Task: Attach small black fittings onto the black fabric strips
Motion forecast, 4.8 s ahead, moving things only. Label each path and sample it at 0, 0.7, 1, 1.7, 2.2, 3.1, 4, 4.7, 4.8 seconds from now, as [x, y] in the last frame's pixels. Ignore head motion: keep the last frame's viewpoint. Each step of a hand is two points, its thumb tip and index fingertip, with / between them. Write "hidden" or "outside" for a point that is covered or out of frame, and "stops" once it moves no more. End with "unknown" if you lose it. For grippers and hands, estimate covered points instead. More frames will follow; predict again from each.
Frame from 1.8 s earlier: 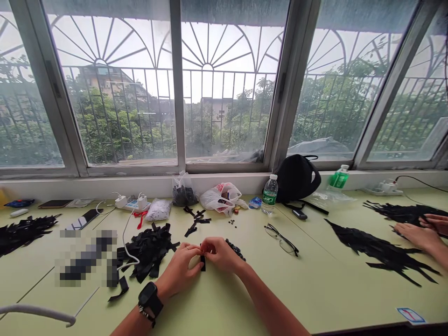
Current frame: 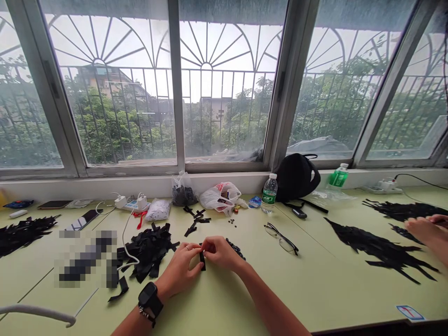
right hand: [208, 255]/[202, 254] [219, 242]/[216, 243] [226, 239]/[223, 240] [223, 242]/[218, 243] [221, 243]/[218, 245] [214, 231]/[212, 227] [217, 226]/[214, 221] [204, 258]/[200, 257] [204, 259]/[201, 258]

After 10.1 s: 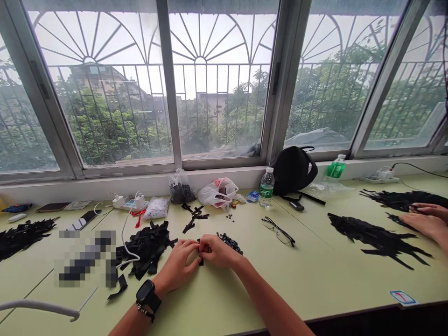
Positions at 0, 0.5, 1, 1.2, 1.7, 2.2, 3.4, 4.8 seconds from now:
short black fabric strip: [200, 256] [200, 255] [201, 255] [199, 255] [198, 253] [198, 248] stops
left hand: [200, 259]/[206, 254] [200, 259]/[206, 254] [199, 260]/[206, 254] [197, 259]/[206, 255] [195, 259]/[204, 254] [195, 255]/[200, 257] stops
right hand: [205, 256]/[204, 256] [204, 257]/[204, 256] [204, 255]/[203, 255] [202, 254]/[202, 255] [201, 252]/[202, 254] [205, 256]/[200, 256] [201, 251]/[201, 252] [206, 243]/[205, 242]

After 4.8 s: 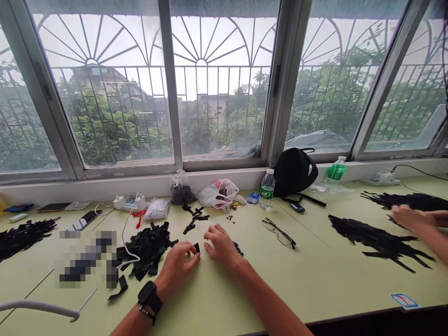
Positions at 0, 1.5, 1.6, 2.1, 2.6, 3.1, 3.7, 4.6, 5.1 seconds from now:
small black fitting: hidden hidden hidden [213, 242] [212, 241] [212, 242] [203, 240] [198, 247] [198, 248]
right hand: [207, 244]/[205, 243] [218, 238]/[213, 239] [218, 238]/[213, 240] [218, 241]/[214, 244] [215, 243]/[213, 245] [215, 243]/[214, 244] [207, 242]/[206, 242] [205, 252]/[199, 250] [204, 252]/[198, 249]

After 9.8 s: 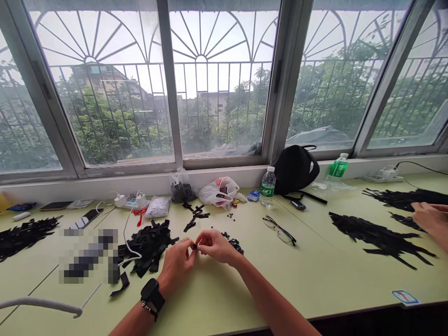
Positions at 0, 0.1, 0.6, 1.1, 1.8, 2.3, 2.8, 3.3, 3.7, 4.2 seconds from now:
short black fabric strip: [195, 246] [195, 246] [193, 244] [197, 240] [197, 242] [196, 244] [199, 246] [196, 216] hidden hidden
left hand: [196, 250]/[197, 256] [196, 251]/[196, 256] [194, 250]/[195, 253] [197, 246]/[197, 251] [196, 235]/[201, 242] [199, 239]/[201, 243] [195, 236]/[195, 240] [190, 239]/[193, 237] [169, 246]/[177, 241] [170, 242]/[180, 239]
right hand: [199, 250]/[196, 248] [198, 251]/[196, 248] [194, 251]/[195, 246] [195, 246]/[197, 242] [202, 236]/[199, 237] [197, 240]/[196, 239] [199, 241]/[201, 241] [200, 238]/[199, 229] [213, 238]/[210, 236] [212, 238]/[205, 238]

